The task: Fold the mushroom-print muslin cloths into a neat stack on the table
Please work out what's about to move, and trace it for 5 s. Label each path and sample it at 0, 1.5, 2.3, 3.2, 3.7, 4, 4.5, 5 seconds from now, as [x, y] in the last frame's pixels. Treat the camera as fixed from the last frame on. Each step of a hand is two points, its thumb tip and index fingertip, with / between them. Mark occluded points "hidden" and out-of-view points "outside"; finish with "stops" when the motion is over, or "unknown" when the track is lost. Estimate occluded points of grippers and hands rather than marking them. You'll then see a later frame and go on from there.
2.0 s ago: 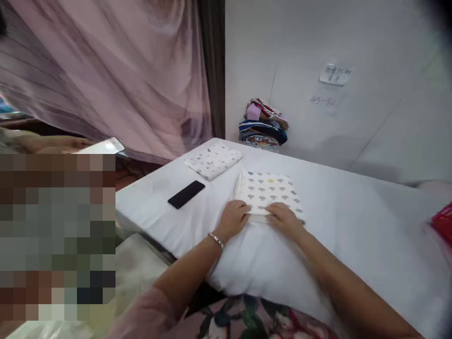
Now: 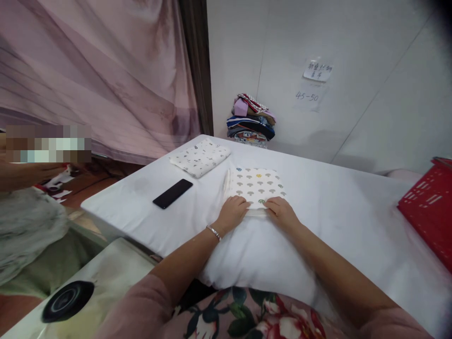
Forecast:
left hand: [248, 209]/[251, 205] [233, 191]/[229, 192] [230, 192]/[233, 186] [228, 184]/[229, 185] [227, 183]/[231, 186] [227, 183]/[230, 190] [232, 187]/[232, 195] [231, 196]/[228, 204]
right hand: [267, 208]/[262, 206] [234, 177]/[234, 181] [231, 182]/[232, 182] [230, 179]/[229, 178] [227, 182]/[229, 182] [231, 181]/[229, 181] stops

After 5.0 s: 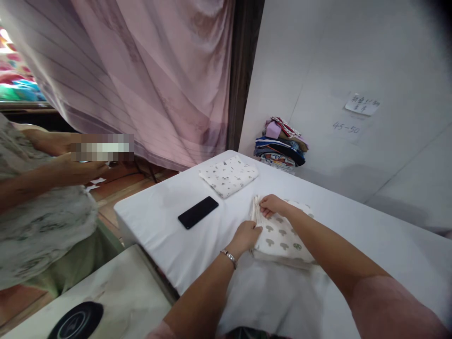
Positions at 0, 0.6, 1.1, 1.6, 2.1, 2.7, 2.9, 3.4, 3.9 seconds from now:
left hand: [261, 227]/[257, 237] [252, 204]/[253, 201] [256, 199]/[256, 199] stops
right hand: [261, 206]/[259, 207] [263, 196]/[259, 197] [262, 196]/[259, 197] [262, 195]/[258, 197] [261, 195]/[257, 197] [260, 198]/[262, 202] stops

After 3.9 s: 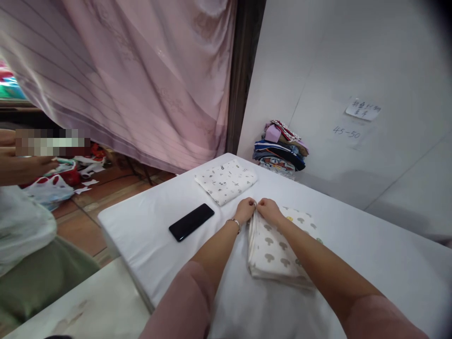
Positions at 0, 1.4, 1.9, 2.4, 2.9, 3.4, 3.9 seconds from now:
mushroom-print muslin cloth: [283, 241] [271, 216] [271, 215] [279, 227] [287, 240] [300, 261] [305, 269]

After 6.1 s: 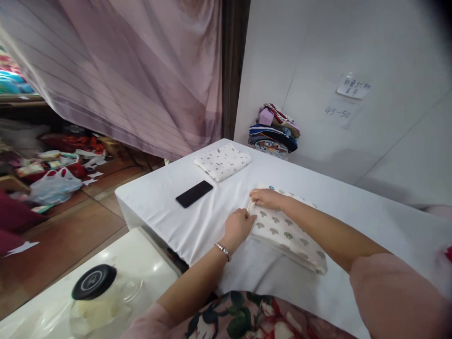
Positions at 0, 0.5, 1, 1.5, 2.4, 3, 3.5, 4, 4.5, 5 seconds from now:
left hand: [254, 216]/[249, 221] [254, 217]/[249, 219] [253, 216]/[249, 217] [253, 216]/[249, 218] [252, 217]/[249, 219] [251, 217]/[250, 220] [255, 188]/[256, 186] [260, 188]/[262, 187] [260, 186]/[262, 187] [256, 186]/[258, 185]
right hand: [257, 203]/[253, 205] [259, 204]/[254, 206] [258, 203]/[254, 204] [257, 205]/[251, 206] [262, 201]/[253, 196] [264, 193]/[257, 184] [269, 188]/[265, 190] [267, 185]/[263, 188] [268, 188]/[266, 181] [262, 210]/[261, 199]

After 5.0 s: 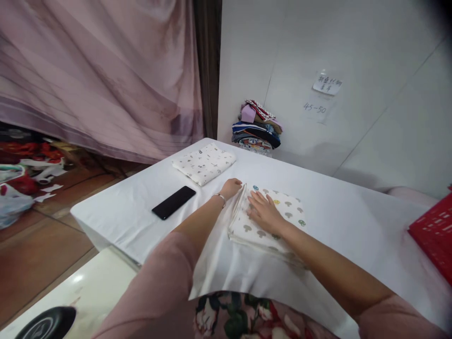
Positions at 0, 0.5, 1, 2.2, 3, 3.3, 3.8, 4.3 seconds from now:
mushroom-print muslin cloth: [267, 218] [266, 218] [270, 218] [275, 212] [280, 216] [284, 230] [280, 230] [280, 230]
left hand: [241, 187]/[243, 186] [250, 200]/[243, 199] [246, 199]/[242, 197] [251, 201]/[244, 195] [248, 229]/[250, 224] [255, 224]/[255, 219] [267, 230]/[262, 213] [254, 206]/[248, 199]
right hand: [248, 211]/[246, 199] [271, 218]/[268, 204] [300, 222]/[308, 213] [300, 220]/[299, 207] [306, 224]/[313, 213] [309, 236]/[313, 217] [252, 205]/[248, 195] [285, 203]/[285, 199]

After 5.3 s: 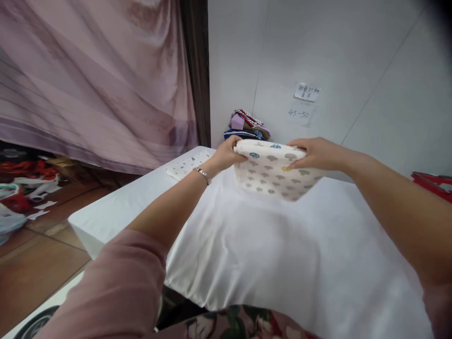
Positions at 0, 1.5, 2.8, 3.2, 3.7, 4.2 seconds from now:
mushroom-print muslin cloth: [275, 168] [253, 214] [255, 214] [255, 216] [267, 219] [269, 218]
left hand: [246, 162]/[245, 146] [230, 241]/[230, 238] [245, 206]/[240, 196] [231, 206]/[224, 197] [236, 215]/[235, 216] [245, 209]/[242, 211]
right hand: [288, 169]/[286, 155] [270, 239]/[262, 236] [269, 208]/[270, 197] [282, 221]/[286, 211] [303, 201]/[304, 192] [295, 216]/[307, 208]

